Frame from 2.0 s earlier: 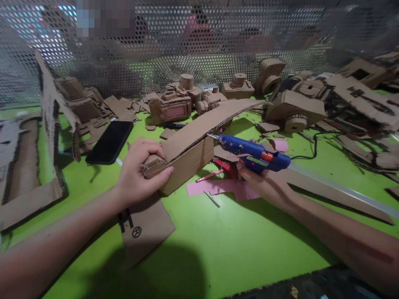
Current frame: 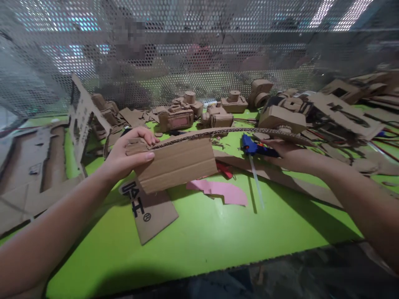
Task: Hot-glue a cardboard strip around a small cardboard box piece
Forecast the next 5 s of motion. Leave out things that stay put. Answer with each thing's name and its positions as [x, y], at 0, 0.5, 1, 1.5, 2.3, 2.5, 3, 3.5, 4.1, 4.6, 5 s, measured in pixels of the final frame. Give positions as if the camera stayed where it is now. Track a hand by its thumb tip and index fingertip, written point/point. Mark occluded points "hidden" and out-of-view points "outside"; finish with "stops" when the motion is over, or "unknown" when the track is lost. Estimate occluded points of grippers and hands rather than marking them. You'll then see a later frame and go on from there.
cardboard box piece with long attached strip: [178, 158] [192, 163] [190, 167] [193, 169] [195, 171] [195, 172] [192, 171] [196, 169] [199, 173] stops
blue hot glue gun: [257, 147] [236, 144] stops
left hand: [158, 152]/[149, 147] [174, 169]/[164, 158] [173, 175]/[165, 166] [171, 171]/[165, 165] [169, 171]/[180, 165] [168, 172]/[180, 165] [169, 173]/[179, 166] [173, 176]/[177, 137] [177, 175]/[185, 167] [177, 175]/[183, 169] [177, 177]/[184, 170]
right hand: [261, 154]/[257, 146] [243, 160]/[231, 128] [230, 167]/[214, 143] [225, 182]/[219, 181] [220, 188]/[215, 186] [221, 186]/[215, 187] [208, 170]/[199, 149] [202, 160]/[201, 166] [202, 168]/[207, 173] [205, 159]/[210, 162] [178, 170]/[185, 170]

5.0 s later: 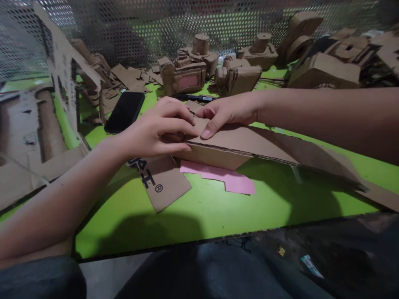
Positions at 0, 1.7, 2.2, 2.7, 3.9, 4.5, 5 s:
cardboard box piece with long attached strip: [215, 145] [211, 145] [210, 145] [208, 139] [200, 133] [197, 135] [196, 136]
left hand: [190, 147]/[199, 139] [190, 153]/[194, 148] [190, 150]/[196, 146] [189, 150]/[193, 118] [191, 138]/[180, 134] stops
right hand: [190, 140]/[197, 140] [223, 146]/[215, 134] [219, 164]/[215, 131] [228, 133]/[213, 120] [219, 137]/[202, 119] [205, 141]/[181, 128] [200, 135]/[182, 134]

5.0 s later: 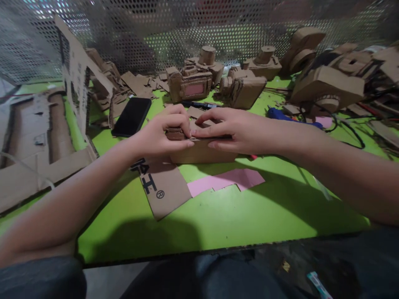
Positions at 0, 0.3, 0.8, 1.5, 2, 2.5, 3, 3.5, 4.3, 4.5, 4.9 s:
cardboard box piece with long attached strip: [201, 143] [202, 142] [201, 142] [203, 142] [204, 141] [206, 141] [211, 143] [209, 145] [206, 148] stops
left hand: [194, 142]/[185, 139] [192, 141]/[185, 140] [191, 140]/[187, 138] [190, 141]/[188, 138] [193, 142]/[187, 139] [192, 143]/[188, 140] [197, 148]/[199, 148] [204, 149]/[201, 147] [198, 145]/[194, 135] [200, 146]/[194, 124] [199, 144]/[193, 121]
right hand: [205, 142]/[187, 140] [207, 143]/[188, 138] [208, 145]/[191, 137] [214, 146]/[196, 128] [219, 145]/[212, 133] [221, 154]/[221, 134] [217, 157]/[214, 131] [206, 155]/[209, 135] [198, 143]/[194, 130] [197, 141]/[187, 124] [196, 138]/[188, 126]

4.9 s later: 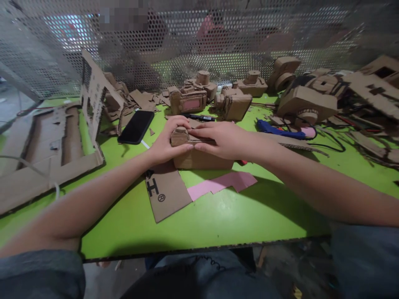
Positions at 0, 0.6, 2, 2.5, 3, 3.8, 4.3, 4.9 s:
cardboard box piece with long attached strip: [201, 152] [204, 147] [207, 144] [210, 142] [210, 139] [206, 139] stops
left hand: [194, 148]/[189, 130] [193, 150]/[191, 128] [189, 130]/[185, 133] [168, 109]/[163, 117] [186, 132]/[181, 129] [171, 111]/[172, 117] [192, 148]/[194, 127] [202, 151]/[197, 130]
right hand: [192, 144]/[185, 134] [213, 151]/[202, 131] [224, 141]/[220, 130] [228, 137]/[224, 127] [226, 138]/[223, 123] [224, 141]/[220, 124] [221, 150]/[220, 131] [216, 151]/[215, 134]

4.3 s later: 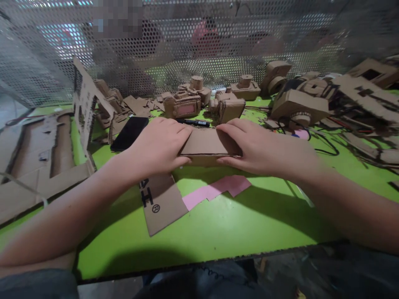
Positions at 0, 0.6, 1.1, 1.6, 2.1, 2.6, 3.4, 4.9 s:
cardboard box piece with long attached strip: [203, 146] [201, 148] [200, 147] [204, 147] [203, 145] [191, 138] [192, 137] [190, 129]
left hand: [186, 155]/[188, 133] [197, 157]/[191, 136] [191, 156]/[194, 132] [192, 155]/[197, 132] [195, 154]/[195, 130] [181, 134]/[182, 128] [188, 133]/[182, 143] [183, 132]/[176, 118]
right hand: [216, 157]/[214, 136] [211, 158]/[209, 140] [206, 156]/[204, 135] [212, 159]/[213, 135] [215, 156]/[220, 135] [263, 93]/[255, 104] [226, 135]/[224, 136] [246, 118]/[240, 96]

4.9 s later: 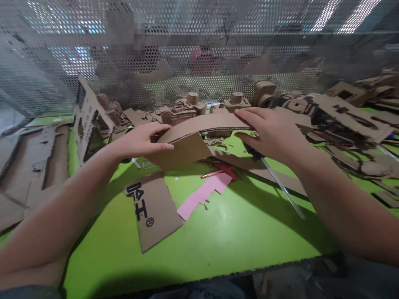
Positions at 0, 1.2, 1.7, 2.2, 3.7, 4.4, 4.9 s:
cardboard box piece with long attached strip: [186, 141] [200, 147] [205, 154] [203, 149] [195, 158] [198, 158] [202, 159]
left hand: [178, 145]/[173, 131] [192, 140]/[190, 143] [194, 151]/[196, 147] [193, 145]/[191, 143] [194, 170]/[185, 150] [204, 165]/[193, 156] [209, 167]/[193, 159]
right hand: [237, 132]/[231, 113] [223, 132]/[216, 125] unknown

